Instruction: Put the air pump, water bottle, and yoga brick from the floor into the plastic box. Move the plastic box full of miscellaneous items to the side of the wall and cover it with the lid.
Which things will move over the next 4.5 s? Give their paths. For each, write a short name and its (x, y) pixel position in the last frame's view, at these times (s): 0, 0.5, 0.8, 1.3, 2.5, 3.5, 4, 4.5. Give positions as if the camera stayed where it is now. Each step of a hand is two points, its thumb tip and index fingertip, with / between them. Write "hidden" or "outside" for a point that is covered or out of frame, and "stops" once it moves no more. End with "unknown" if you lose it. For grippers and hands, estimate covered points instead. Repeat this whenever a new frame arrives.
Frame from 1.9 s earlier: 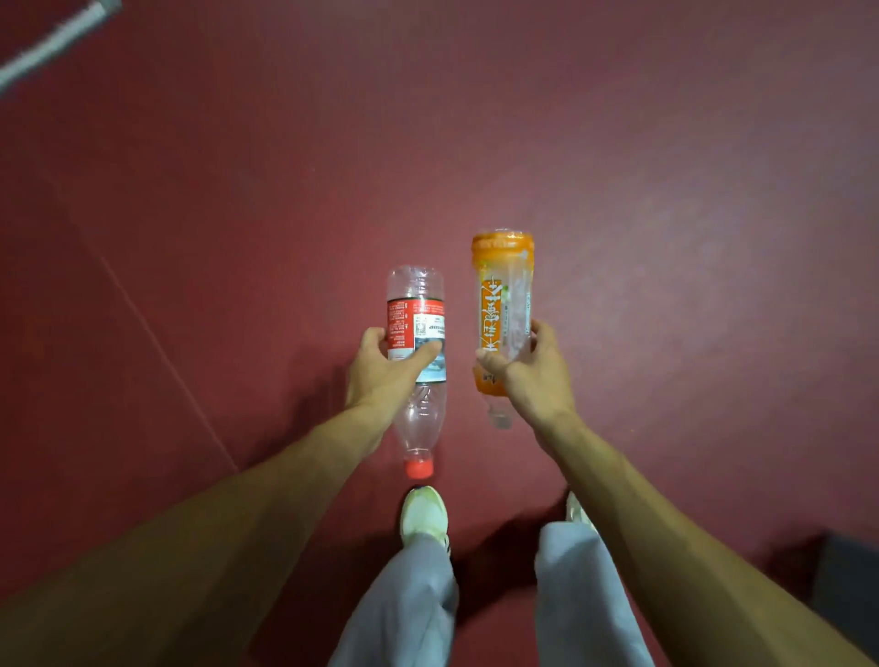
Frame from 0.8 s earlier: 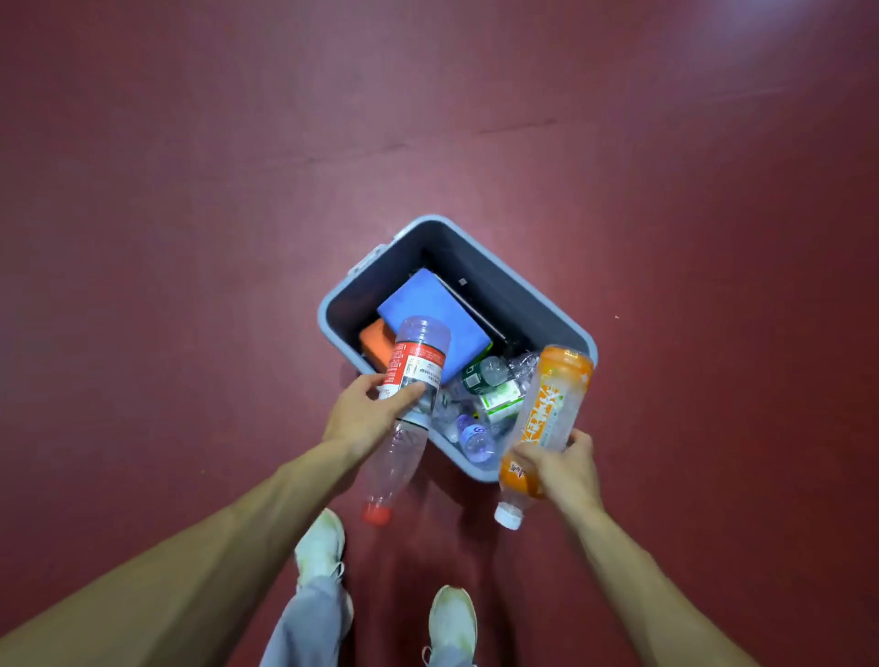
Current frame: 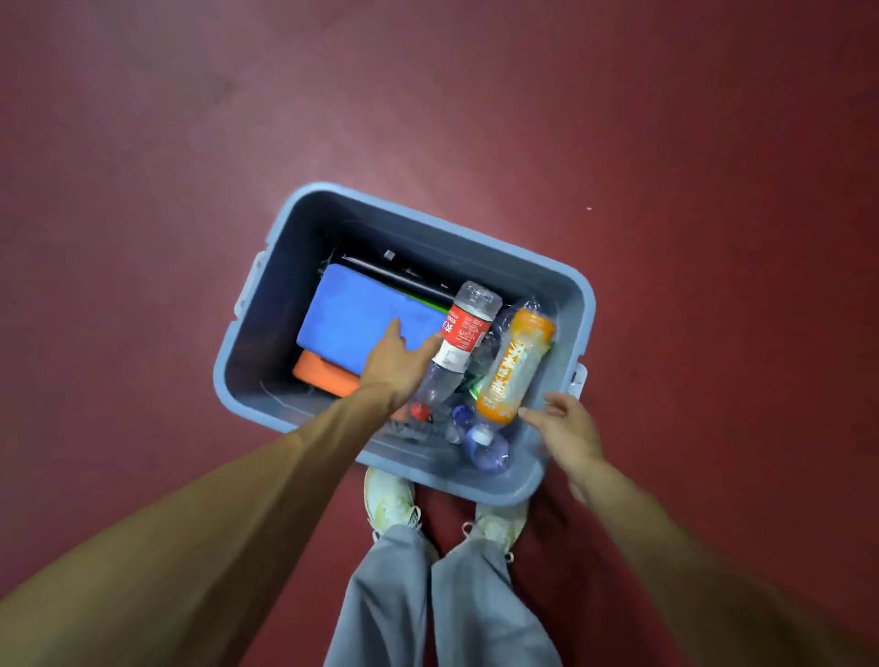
gray plastic storage box: (405, 344) (405, 344) (438, 347) (441, 337) (204, 18) hidden outside outside
left hand: (441, 332)/(395, 316) (305, 360)/(294, 343) (221, 363)/(189, 335) (260, 340)/(240, 340) unknown
right hand: (512, 416)/(535, 400) (504, 453)/(544, 443) (492, 463)/(556, 476) (521, 447)/(539, 451) unknown

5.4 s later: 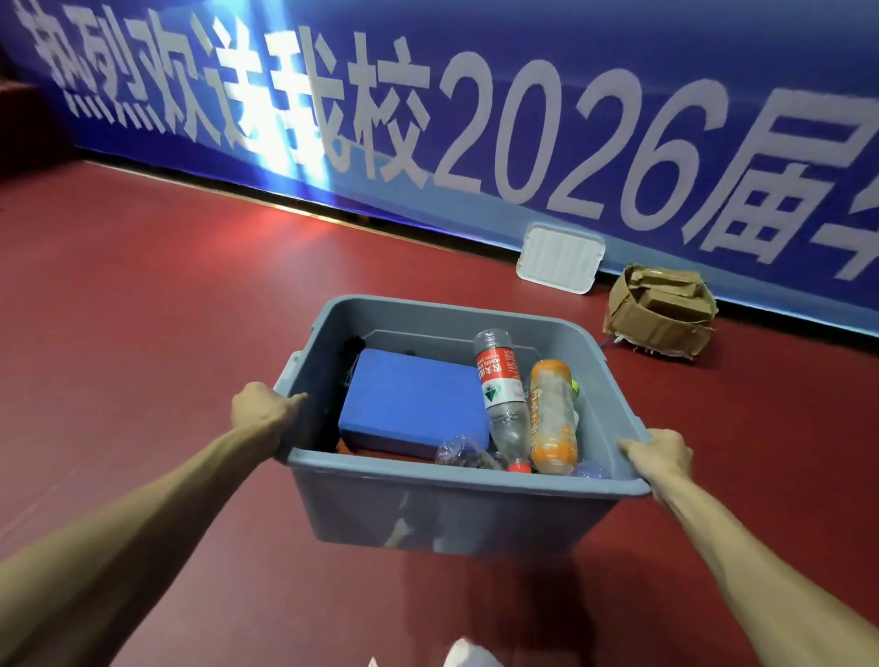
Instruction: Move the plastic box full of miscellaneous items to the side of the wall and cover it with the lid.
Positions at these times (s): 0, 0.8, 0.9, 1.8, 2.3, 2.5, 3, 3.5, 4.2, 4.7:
clear water bottle with red label and cap: (504, 399) (556, 242) (561, 232) (587, 202) (574, 225) (572, 242) (565, 271) stops
plastic bottle with orange label: (554, 419) (582, 257) (586, 246) (603, 211) (588, 234) (585, 250) (577, 278) (576, 285) stops
gray plastic storage box: (460, 419) (534, 253) (538, 241) (572, 205) (562, 226) (561, 242) (554, 269) stops
left hand: (308, 400)/(286, 413) (465, 229)/(453, 236) (473, 218)/(462, 224) (527, 189)/(519, 196) (525, 215)/(516, 220) (524, 233)/(518, 234) (519, 261)/(513, 263) (532, 250)/(531, 250) (549, 218)/(547, 218) (545, 224)/(544, 227)
right hand: (619, 443)/(623, 441) (615, 266)/(618, 267) (616, 255)/(620, 256) (624, 214)/(628, 218) (607, 234)/(612, 239) (602, 251)/(608, 256) (593, 283)/(599, 287) (591, 274)/(595, 281) (577, 226)/(579, 224) (571, 229)/(572, 231)

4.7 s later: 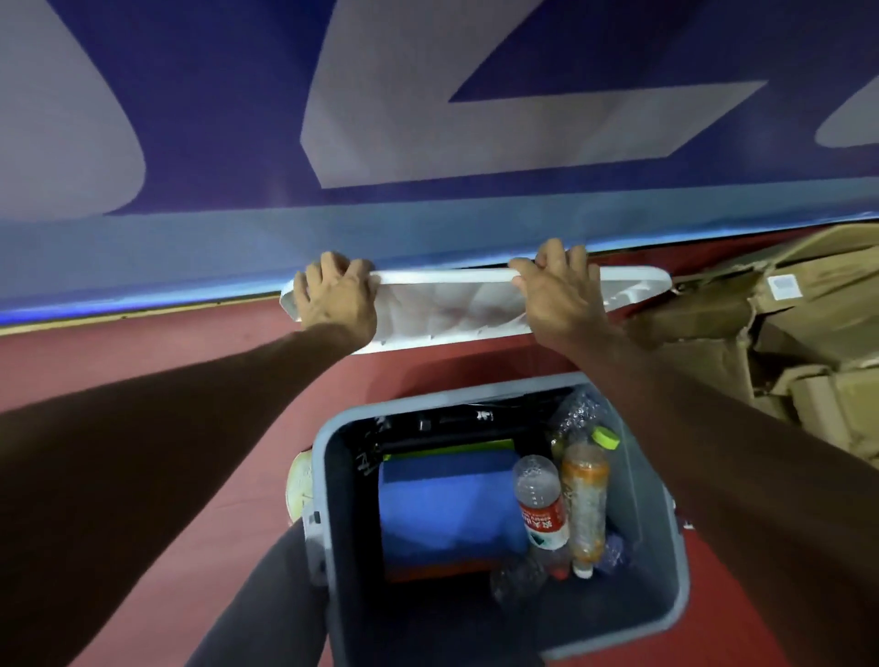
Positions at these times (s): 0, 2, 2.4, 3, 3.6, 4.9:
white plastic box lid: (470, 305) (519, 480) (526, 496) (523, 519) (518, 534) (518, 534)
left hand: (371, 272)/(368, 266) (353, 633)/(331, 610) (338, 612)/(341, 629) (352, 578)/(330, 581) (477, 568)/(461, 503) (635, 552)/(644, 469)
right hand: (517, 273)/(517, 262) (454, 609)/(453, 538) (436, 592)/(401, 531) (434, 589)/(398, 524) (517, 554)/(506, 513) (672, 515)/(672, 479)

